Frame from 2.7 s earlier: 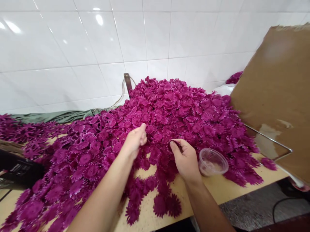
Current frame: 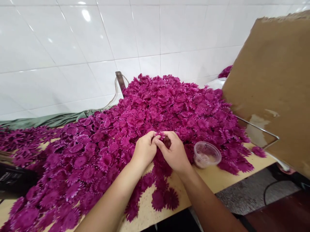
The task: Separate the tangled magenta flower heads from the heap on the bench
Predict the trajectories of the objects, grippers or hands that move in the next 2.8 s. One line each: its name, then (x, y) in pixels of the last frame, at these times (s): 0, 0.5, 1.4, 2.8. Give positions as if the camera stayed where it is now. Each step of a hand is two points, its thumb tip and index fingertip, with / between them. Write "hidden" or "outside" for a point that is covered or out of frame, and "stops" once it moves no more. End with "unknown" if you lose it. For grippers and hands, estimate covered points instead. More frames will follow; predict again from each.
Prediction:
small stack of magenta flower heads: (164, 140) (151, 152) (146, 160) (139, 160)
single magenta flower head: hidden (171, 118) (148, 157) (144, 150)
left hand: (156, 138)/(159, 141) (154, 151)/(152, 152) (144, 151)/(144, 163) (146, 159)/(144, 164)
right hand: (158, 139)/(159, 135) (168, 117)/(165, 117) (145, 160)/(143, 158) (146, 145)/(146, 149)

